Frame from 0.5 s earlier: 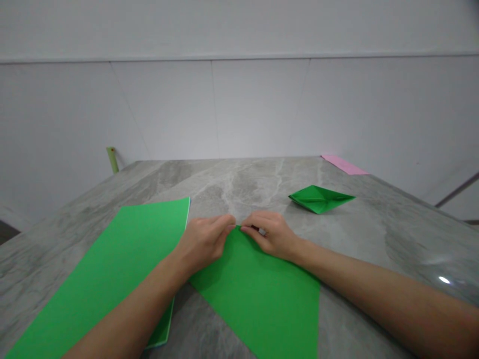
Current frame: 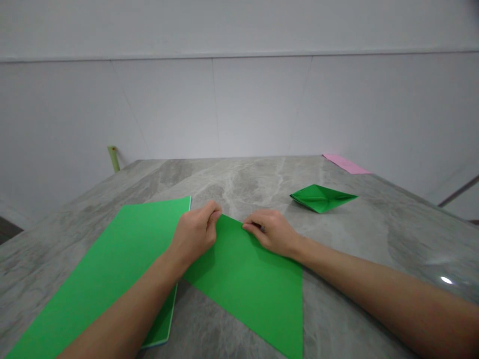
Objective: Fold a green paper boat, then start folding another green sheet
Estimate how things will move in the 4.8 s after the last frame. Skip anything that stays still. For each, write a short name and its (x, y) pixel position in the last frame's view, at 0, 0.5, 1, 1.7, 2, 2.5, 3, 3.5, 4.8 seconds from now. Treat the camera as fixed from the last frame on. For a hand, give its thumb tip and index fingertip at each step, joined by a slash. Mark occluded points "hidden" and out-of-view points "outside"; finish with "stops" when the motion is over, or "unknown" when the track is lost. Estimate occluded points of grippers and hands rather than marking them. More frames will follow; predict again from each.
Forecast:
green paper sheet: (247, 271) (252, 270) (254, 265) (254, 264) (254, 264) (253, 262) (251, 265) (238, 255) (236, 206)
left hand: (217, 213)/(219, 219) (233, 223)/(231, 222) (228, 224)/(223, 236) (228, 223)/(223, 235) (227, 223)/(222, 235) (228, 221)/(225, 231) (227, 221)/(227, 229) (215, 210)/(214, 222) (217, 206)/(214, 212)
right hand: (244, 227)/(243, 231) (246, 225)/(245, 230) (246, 223)/(247, 227) (260, 233)/(250, 195) (264, 233)/(272, 179) (254, 216)/(239, 211) (243, 223)/(246, 226) (246, 218)/(249, 223) (264, 197)/(261, 207)

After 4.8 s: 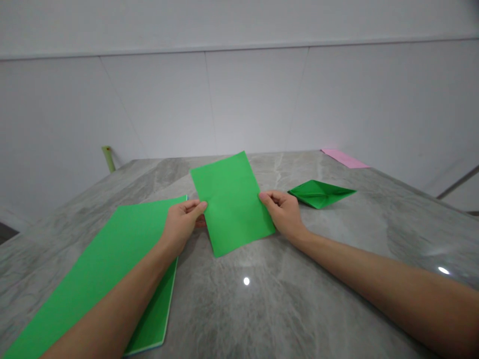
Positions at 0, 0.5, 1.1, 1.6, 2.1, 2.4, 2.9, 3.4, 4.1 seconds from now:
green paper sheet: (233, 204) (232, 207) (231, 209) (234, 207) (246, 188) (237, 199) (220, 200) (210, 195) (231, 229)
left hand: (212, 204)/(210, 211) (209, 203)/(208, 210) (208, 202)/(208, 206) (215, 208)/(217, 201) (217, 211)/(214, 223) (208, 197)/(212, 208) (203, 200)/(202, 207) (196, 196)/(194, 205) (218, 216)/(209, 230)
right hand: (260, 194)/(258, 204) (255, 201)/(255, 205) (254, 205)/(254, 206) (256, 202)/(255, 201) (265, 190)/(269, 194) (258, 196)/(261, 203) (247, 211)/(252, 219) (255, 197)/(250, 207) (261, 190)/(264, 205)

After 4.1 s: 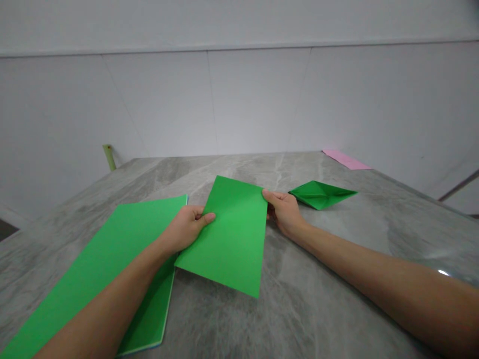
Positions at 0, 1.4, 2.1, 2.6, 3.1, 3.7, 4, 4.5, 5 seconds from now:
green paper sheet: (231, 229) (234, 226) (246, 192) (239, 214) (241, 243) (243, 237) stops
left hand: (218, 216)/(209, 230) (218, 210)/(219, 212) (212, 202)/(220, 208) (218, 218)/(220, 221) (229, 230)/(233, 230) (220, 237)/(223, 215) (219, 241)/(220, 215) (220, 250)/(220, 215) (219, 253)/(219, 208)
right hand: (262, 190)/(264, 205) (250, 205)/(255, 212) (257, 196)/(259, 211) (253, 215)/(247, 189) (246, 251)/(225, 236) (241, 250)/(227, 229) (241, 254)/(227, 231) (242, 257)/(227, 233) (246, 258)/(229, 235)

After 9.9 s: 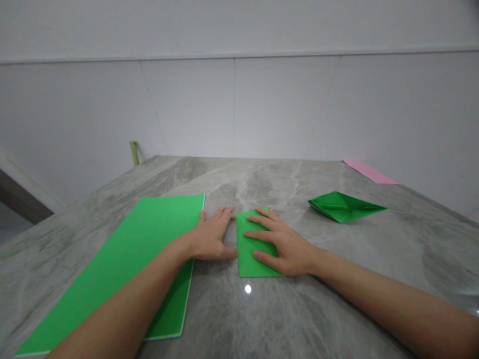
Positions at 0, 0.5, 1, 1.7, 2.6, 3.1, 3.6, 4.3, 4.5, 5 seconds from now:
right hand: (256, 258)/(244, 238) (256, 258)/(245, 238) (256, 258)/(245, 238) (256, 257)/(244, 238) (255, 256)/(244, 237) (255, 257)/(244, 237) (260, 292)/(241, 243) (256, 283)/(242, 240) (256, 283)/(242, 239) (259, 286)/(243, 234)

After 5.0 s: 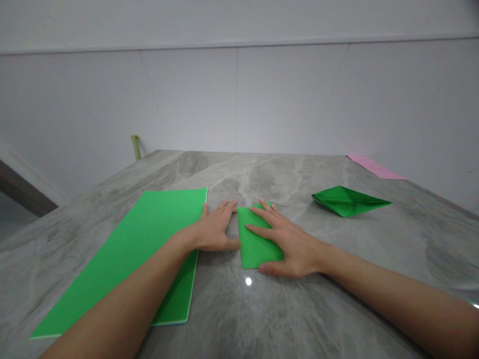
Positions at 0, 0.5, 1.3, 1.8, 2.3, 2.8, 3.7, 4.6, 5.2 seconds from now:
left hand: (240, 246)/(239, 205) (240, 245)/(239, 205) (238, 231)/(234, 205) (237, 232)/(236, 209) (238, 232)/(237, 210) (238, 232)/(238, 209) (235, 224)/(235, 209) (231, 218)/(235, 221) (231, 218)/(235, 221)
right hand: (262, 277)/(246, 227) (260, 274)/(246, 227) (262, 275)/(245, 229) (262, 274)/(246, 229) (261, 272)/(247, 229) (261, 271)/(248, 229) (260, 263)/(247, 229) stops

